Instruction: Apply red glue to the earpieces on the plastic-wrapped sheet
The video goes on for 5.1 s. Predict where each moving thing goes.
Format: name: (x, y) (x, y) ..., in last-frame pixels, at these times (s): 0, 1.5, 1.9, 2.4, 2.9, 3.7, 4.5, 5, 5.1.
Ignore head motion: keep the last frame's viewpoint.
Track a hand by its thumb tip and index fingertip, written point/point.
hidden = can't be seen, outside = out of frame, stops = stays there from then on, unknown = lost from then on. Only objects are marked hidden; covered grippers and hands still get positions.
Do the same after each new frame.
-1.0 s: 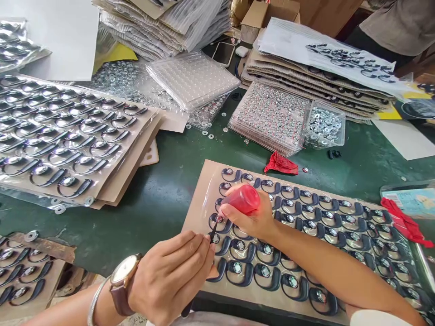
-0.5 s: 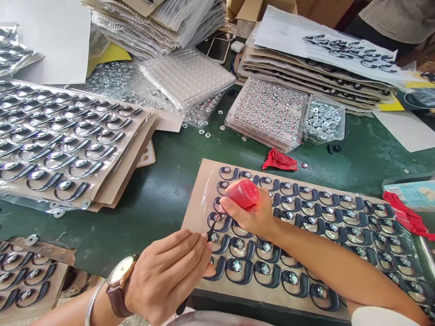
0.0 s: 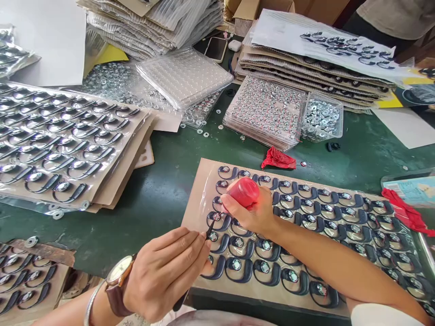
red glue squeeze bottle: (241, 193) (244, 211) (236, 221) (240, 217) (240, 217) (237, 235) (241, 233) (232, 242) (232, 242)
black tweezers: (197, 257) (186, 287) (192, 286) (191, 287) (189, 289) (169, 261) outside outside outside
left hand: (205, 263)/(213, 250) (193, 294)/(203, 279) (202, 296)/(207, 279) (202, 297)/(207, 282) (197, 295)/(206, 282) (187, 256)/(197, 259) outside/(193, 323) outside/(199, 324) outside/(199, 322)
right hand: (223, 199)/(228, 199) (223, 219)/(225, 214) (212, 236)/(220, 222) (219, 227)/(225, 220) (218, 227)/(226, 226) (212, 254)/(221, 235) (222, 242)/(224, 238) (208, 264)/(214, 241) (208, 265)/(214, 241)

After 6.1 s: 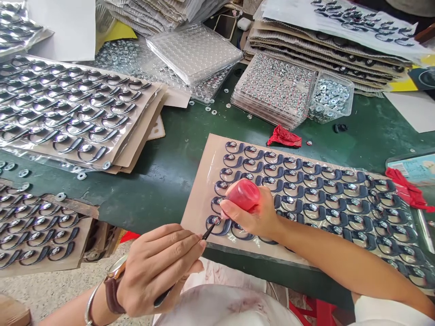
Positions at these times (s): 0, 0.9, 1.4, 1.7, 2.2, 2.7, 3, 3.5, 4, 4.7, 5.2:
red glue squeeze bottle: (242, 196) (238, 223) (282, 198) (275, 207) (273, 207) (279, 204) (277, 202) (278, 204) (274, 213) (275, 213) (316, 196)
black tweezers: (190, 257) (178, 223) (193, 267) (225, 261) (232, 259) (231, 257) (231, 257) (226, 254) (212, 229) (215, 214) (218, 222)
left hand: (195, 262)/(208, 251) (188, 219)/(198, 225) (212, 260)/(222, 252) (237, 270)/(239, 255) (238, 271)/(238, 258) (234, 272)/(240, 260) (233, 271)/(240, 259) (233, 257)/(242, 251) (220, 227)/(235, 231) (223, 214)/(231, 219) (227, 220)/(239, 227)
right hand: (222, 206)/(226, 203) (213, 244)/(221, 214) (258, 208)/(261, 196) (257, 215)/(259, 205) (251, 216)/(258, 214) (257, 211)/(262, 207) (256, 209)/(261, 206) (258, 211)/(262, 212) (250, 228)/(262, 221) (251, 227)/(261, 219) (291, 205)/(288, 194)

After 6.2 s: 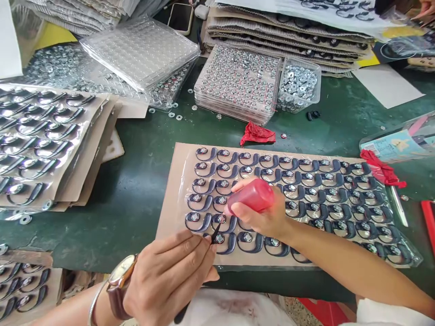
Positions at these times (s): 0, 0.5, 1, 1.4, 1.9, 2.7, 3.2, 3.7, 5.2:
red glue squeeze bottle: (251, 197) (248, 199) (247, 199) (251, 196) (249, 196) (248, 202) (256, 186) (284, 168) (243, 176)
black tweezers: (205, 260) (207, 257) (207, 255) (207, 255) (206, 254) (191, 240) (188, 240) (200, 247) (209, 234)
left hand: (213, 268)/(216, 254) (211, 272)/(217, 259) (212, 269)/(217, 256) (211, 267)/(216, 255) (210, 267)/(215, 253) (200, 238)/(212, 238) (200, 237)/(213, 239) (206, 251)/(218, 245) (218, 238)/(222, 228)
right hand: (232, 208)/(238, 204) (227, 210)/(236, 208) (226, 211)/(235, 208) (231, 205)/(236, 199) (228, 205)/(235, 202) (227, 213)/(235, 215) (242, 196)/(241, 197) (290, 174)/(270, 173) (225, 185)/(231, 182)

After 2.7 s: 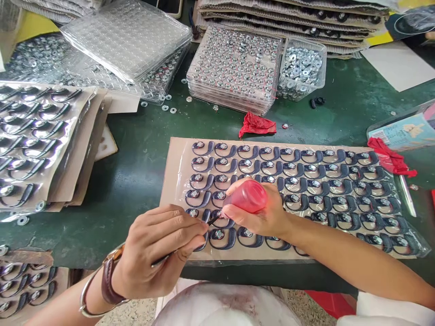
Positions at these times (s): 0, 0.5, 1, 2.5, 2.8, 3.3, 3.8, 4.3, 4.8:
red glue squeeze bottle: (246, 197) (254, 181) (284, 160) (241, 170) (244, 168) (243, 166) (242, 168) (236, 173) (248, 145)
black tweezers: (186, 239) (183, 240) (196, 246) (205, 232) (205, 231) (203, 228) (195, 221) (184, 210) (202, 206)
left hand: (196, 236)/(208, 236) (196, 235)/(209, 237) (202, 249)/(215, 243) (215, 235)/(220, 225) (214, 235)/(220, 225) (212, 232)/(220, 221) (204, 223)/(214, 216) (197, 206)/(209, 203) (209, 213)/(220, 202)
right hand: (225, 210)/(233, 211) (238, 192)/(239, 193) (291, 167)/(269, 166) (221, 180)/(228, 177) (224, 177)/(229, 172) (225, 172)/(231, 179) (225, 175)/(231, 184) (216, 192)/(226, 184) (229, 151)/(233, 151)

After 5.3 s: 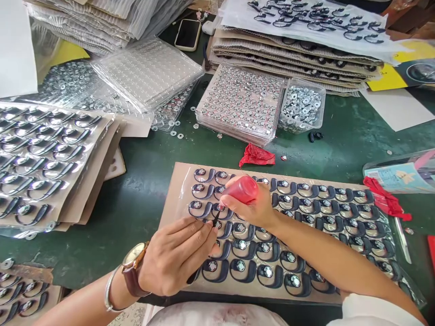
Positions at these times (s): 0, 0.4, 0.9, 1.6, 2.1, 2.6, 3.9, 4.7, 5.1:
red glue squeeze bottle: (241, 190) (244, 186) (246, 186) (246, 187) (246, 188) (242, 195) (241, 170) (245, 165) (245, 165)
black tweezers: (207, 242) (206, 241) (206, 240) (204, 239) (200, 233) (190, 211) (216, 213) stops
left hand: (213, 249)/(220, 237) (212, 246)/(219, 235) (214, 245)/(221, 237) (211, 243)/(220, 234) (206, 235)/(217, 230) (200, 211)/(209, 211) (220, 229)/(224, 217) (220, 226)/(224, 217) (217, 225)/(223, 216)
right hand: (222, 200)/(228, 192) (227, 194)/(232, 192) (228, 190)/(233, 192) (229, 191)/(235, 195) (229, 194)/(233, 198) (221, 206)/(229, 199) (223, 177)/(228, 175) (228, 170)/(233, 174) (229, 168)/(234, 172)

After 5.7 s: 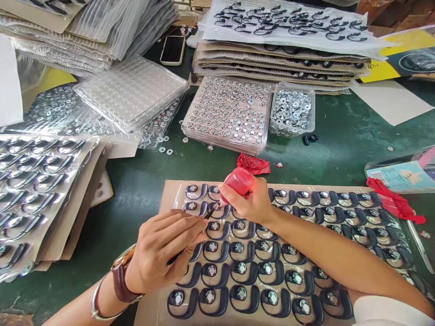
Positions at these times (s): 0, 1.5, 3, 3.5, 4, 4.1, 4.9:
red glue squeeze bottle: (237, 183) (232, 168) (236, 163) (237, 166) (234, 168) (233, 169) (265, 167)
black tweezers: (193, 234) (207, 218) (204, 217) (194, 211) (188, 207) (184, 204) (232, 215)
left hand: (196, 235)/(210, 229) (212, 228)/(217, 218) (207, 224)/(216, 215) (198, 214)/(210, 209) (196, 206)/(206, 204) (193, 201)/(202, 200) (237, 224)/(244, 214)
right hand: (221, 189)/(227, 194) (215, 175)/(220, 173) (222, 165)/(228, 175) (223, 166)/(229, 176) (219, 172)/(224, 178) (217, 174)/(222, 176) (251, 169)/(250, 176)

